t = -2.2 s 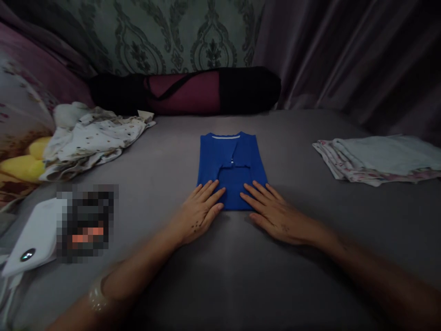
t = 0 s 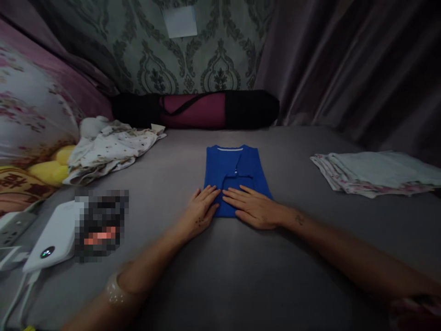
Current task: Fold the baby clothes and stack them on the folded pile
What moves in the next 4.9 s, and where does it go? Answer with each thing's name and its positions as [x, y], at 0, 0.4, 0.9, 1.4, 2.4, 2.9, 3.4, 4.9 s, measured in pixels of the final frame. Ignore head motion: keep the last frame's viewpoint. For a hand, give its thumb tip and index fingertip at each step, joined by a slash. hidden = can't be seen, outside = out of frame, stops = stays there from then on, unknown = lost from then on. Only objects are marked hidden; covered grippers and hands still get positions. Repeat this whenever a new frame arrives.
blue baby shirt: [236, 180] [234, 182] [234, 180] [233, 182] [237, 178] [239, 184] [246, 216] [237, 194]
left hand: [217, 204]/[221, 191] [219, 205]/[220, 190] [205, 193]/[210, 181] [223, 218]/[222, 192] [205, 210]/[222, 197] [202, 212]/[224, 201] [199, 252]/[206, 250] [210, 177]/[207, 179]
right hand: [237, 214]/[222, 199] [246, 193]/[242, 173] [231, 218]/[216, 204] [247, 218]/[236, 194] [273, 208]/[254, 194] [284, 212]/[260, 201] [306, 256]/[288, 248] [262, 176]/[263, 180]

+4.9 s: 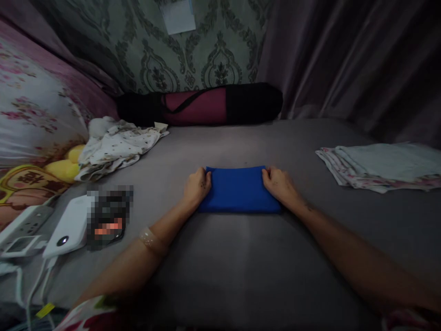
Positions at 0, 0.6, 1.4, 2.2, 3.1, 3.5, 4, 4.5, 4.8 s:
left hand: [210, 173]/[208, 175] [234, 186]/[234, 172] [234, 188]/[227, 174] [215, 171]/[218, 169] [186, 159]/[197, 161] [225, 179]/[223, 168] [217, 172]/[215, 168] [216, 177]/[211, 172] [217, 173]/[214, 167]
right hand: [263, 171]/[265, 176] [235, 186]/[230, 169] [238, 186]/[240, 172] [239, 184]/[238, 166] [205, 209]/[194, 194] [231, 182]/[236, 168] [248, 169]/[246, 164] [257, 173]/[263, 177] [259, 175]/[262, 177]

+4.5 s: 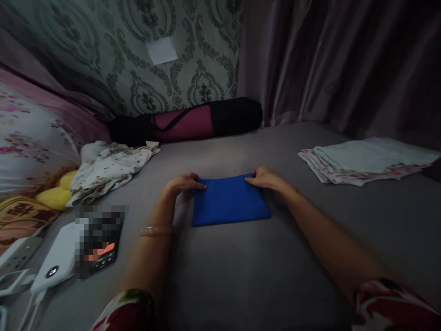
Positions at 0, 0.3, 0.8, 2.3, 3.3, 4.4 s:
blue baby shirt: [229, 200] [229, 198] [227, 158] [228, 180] [231, 179] [226, 180]
left hand: [206, 188]/[201, 183] [205, 184]/[203, 178] [198, 155]/[196, 146] [223, 180]/[215, 170] [180, 162]/[192, 161] [218, 177]/[220, 170]
right hand: [245, 180]/[251, 182] [247, 181]/[250, 182] [253, 150]/[251, 143] [234, 170]/[241, 161] [194, 177]/[202, 166] [228, 172]/[230, 162]

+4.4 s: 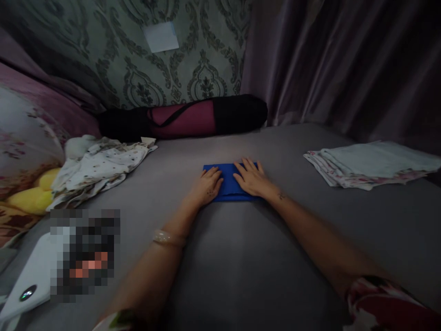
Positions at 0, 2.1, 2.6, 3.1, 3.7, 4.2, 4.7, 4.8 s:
blue baby shirt: [232, 182] [248, 188] [258, 189] [280, 169] [364, 149] [364, 152] [361, 156] [362, 157]
left hand: [223, 179]/[224, 171] [212, 181]/[203, 185] [216, 173]/[208, 169] [256, 153]/[255, 149] [369, 146]/[358, 130] [373, 158]/[353, 142] [365, 164]/[349, 148] [360, 164]/[346, 150]
right hand: [234, 174]/[235, 163] [260, 183]/[256, 177] [254, 179]/[252, 175] [304, 164]/[303, 163] [435, 143]/[422, 133] [436, 143]/[418, 132] [430, 146]/[412, 138] [429, 150]/[411, 143]

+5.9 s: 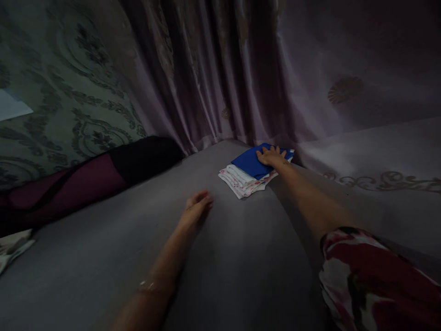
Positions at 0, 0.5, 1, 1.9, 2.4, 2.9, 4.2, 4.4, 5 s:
blue baby shirt: [257, 160] hidden hidden hidden hidden [223, 173] stops
left hand: [210, 197]/[207, 192] [121, 246]/[124, 242] [118, 245]/[119, 240] [38, 293]/[38, 294] [38, 295]/[39, 296] [35, 299]/[38, 300] [27, 306]/[29, 304] [27, 306]/[28, 304] outside

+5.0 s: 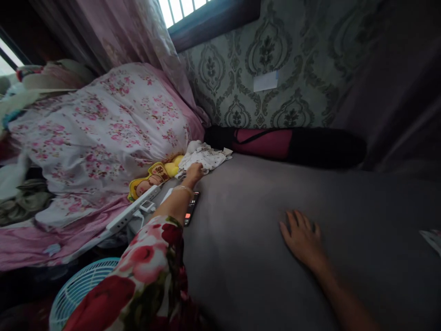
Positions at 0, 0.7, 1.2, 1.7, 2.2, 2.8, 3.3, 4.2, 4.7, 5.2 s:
white dotted baby garment: [206, 158] [207, 158] [219, 159] [255, 174] [276, 196] [296, 222] [292, 222] [314, 222] stops
left hand: [202, 171]/[203, 169] [192, 163]/[191, 161] [213, 132]/[215, 131] [264, 140]/[262, 141] [269, 172]/[274, 166] [308, 198]/[305, 206] [306, 194]/[300, 203] [292, 226]/[293, 214] [281, 210]/[283, 210] [296, 221]/[294, 218]
right hand: [283, 224]/[288, 214] [284, 224]/[289, 214] [285, 225]/[289, 215] [267, 187]/[280, 180] [335, 192]/[329, 186] [331, 223]/[328, 229] [307, 198]/[298, 196] [360, 197]/[360, 201] [359, 194]/[359, 198] unknown

